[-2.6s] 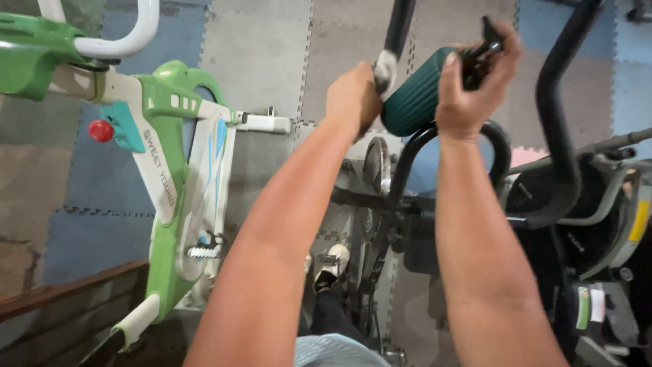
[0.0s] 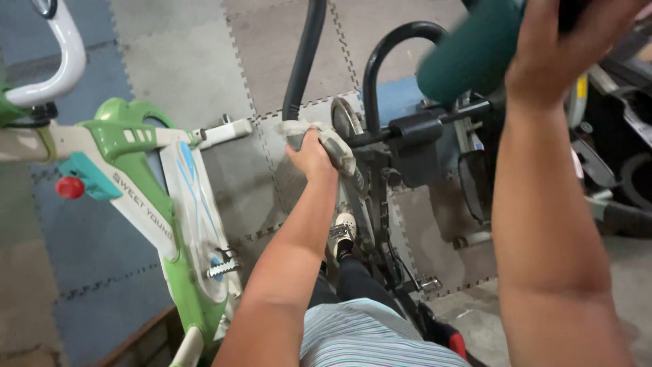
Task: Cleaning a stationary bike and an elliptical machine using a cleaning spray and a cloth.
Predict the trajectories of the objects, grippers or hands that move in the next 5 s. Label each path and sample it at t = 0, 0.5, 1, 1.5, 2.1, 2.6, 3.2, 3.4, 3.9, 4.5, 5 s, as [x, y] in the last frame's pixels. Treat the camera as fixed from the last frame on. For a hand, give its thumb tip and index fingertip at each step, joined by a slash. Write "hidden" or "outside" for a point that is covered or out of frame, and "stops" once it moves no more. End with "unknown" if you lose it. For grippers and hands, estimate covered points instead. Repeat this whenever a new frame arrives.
dark green spray bottle: [479, 49] [449, 164] [452, 173] [459, 170] [461, 171] [465, 173] [472, 177] [473, 177] [478, 177] stops
grey-white cleaning cloth: [324, 143] [338, 143] [364, 137] [358, 137] [372, 168] [421, 127] [426, 127] [409, 131] [433, 126] [411, 127] [421, 117]
left hand: [315, 123]/[288, 133] [321, 123]/[312, 144] [352, 125]/[353, 134] [341, 127]/[351, 128] [377, 151]/[375, 160] [430, 144]/[427, 119] [436, 132]/[422, 116] [420, 151]/[429, 120] [444, 111]/[414, 129] [431, 144]/[421, 117] [423, 113]/[407, 114]
right hand: [549, 12]/outside [451, 150]/[500, 135] [432, 172]/[498, 161] [429, 169]/[495, 157] [433, 169]/[495, 158] [438, 175]/[499, 159] [449, 178]/[512, 167] [449, 177]/[514, 166] [453, 177]/[516, 168] [455, 176]/[522, 163] [457, 173]/[524, 162]

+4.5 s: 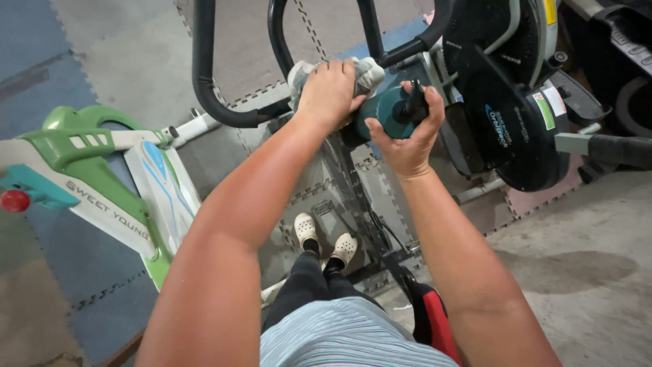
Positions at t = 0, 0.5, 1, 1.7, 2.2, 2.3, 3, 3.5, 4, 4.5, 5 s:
dark green spray bottle: [390, 111] [391, 109] [363, 115] [355, 94] [368, 72] [377, 49] [456, 25] [475, 114] [463, 160] [472, 44] [483, 36]
grey-white cleaning cloth: [336, 77] [351, 66] [320, 107] outside outside outside outside [287, 13] [357, 26] outside [424, 1]
left hand: [361, 93]/[343, 64] [350, 60]/[338, 65] [312, 120]/[308, 93] outside [364, 7]/[363, 0] [363, 21]/[364, 18] outside [286, 17]/outside outside outside outside
right hand: [370, 119]/[428, 89] [372, 115]/[431, 87] [343, 117]/[394, 86] [342, 108]/[392, 64] [352, 81]/[411, 26] [367, 52]/outside [456, 11]/outside [478, 102]/[559, 91] [469, 143]/[544, 140] [467, 37]/[550, 4] [474, 31]/outside

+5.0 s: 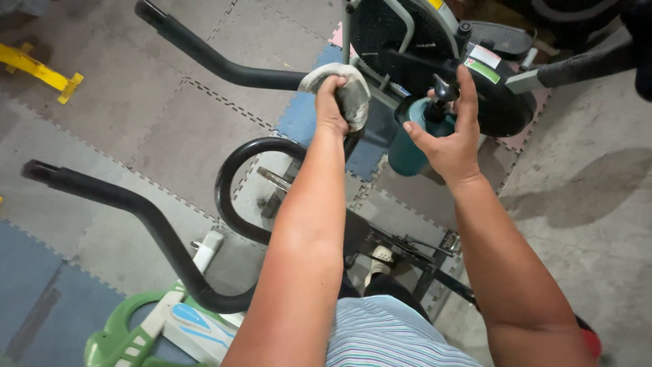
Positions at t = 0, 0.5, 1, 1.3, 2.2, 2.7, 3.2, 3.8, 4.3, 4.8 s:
dark green spray bottle: [422, 133] [411, 129] [393, 124] [389, 120] [430, 124] [422, 129] [394, 122] [411, 126] [409, 120] [383, 133]
grey-white cleaning cloth: [342, 90] [328, 107] [333, 111] [332, 108] [344, 106] [332, 83] [343, 71] [302, 70] [241, 55] [320, 87]
left hand: [337, 79]/[341, 79] [325, 99]/[309, 104] [312, 104]/[321, 97] [314, 100]/[326, 94] [338, 88]/[322, 92] [331, 87]/[329, 86] [348, 70]/[348, 77] [305, 60]/[300, 77] [244, 48]/[228, 62] [354, 86]/[337, 95]
right hand: [410, 126]/[460, 72] [391, 124]/[410, 78] [367, 123]/[354, 80] [366, 113]/[355, 68] [408, 124]/[426, 72] [398, 128]/[414, 75] [377, 127]/[379, 75] [396, 129]/[408, 78] [393, 133]/[411, 75] [363, 137]/[376, 57]

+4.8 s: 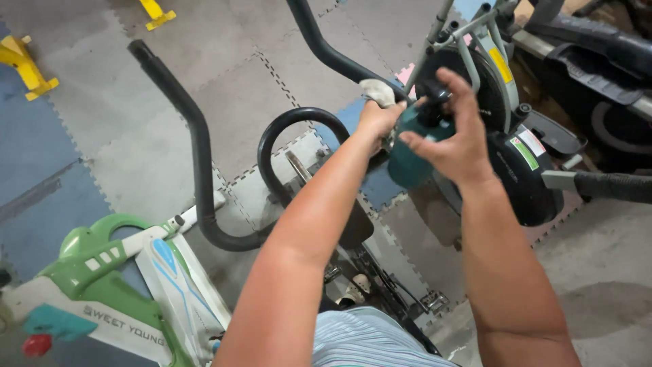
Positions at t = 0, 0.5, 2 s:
dark green spray bottle: [420, 138] [399, 90] [295, 22]
grey-white cleaning cloth: [378, 94] [379, 71] [351, 79]
left hand: [407, 103]/[388, 107] [411, 137]/[382, 70] [318, 48]/[269, 6]
right hand: [401, 136]/[441, 72] [385, 73]/[407, 43] [362, 77]/[365, 58]

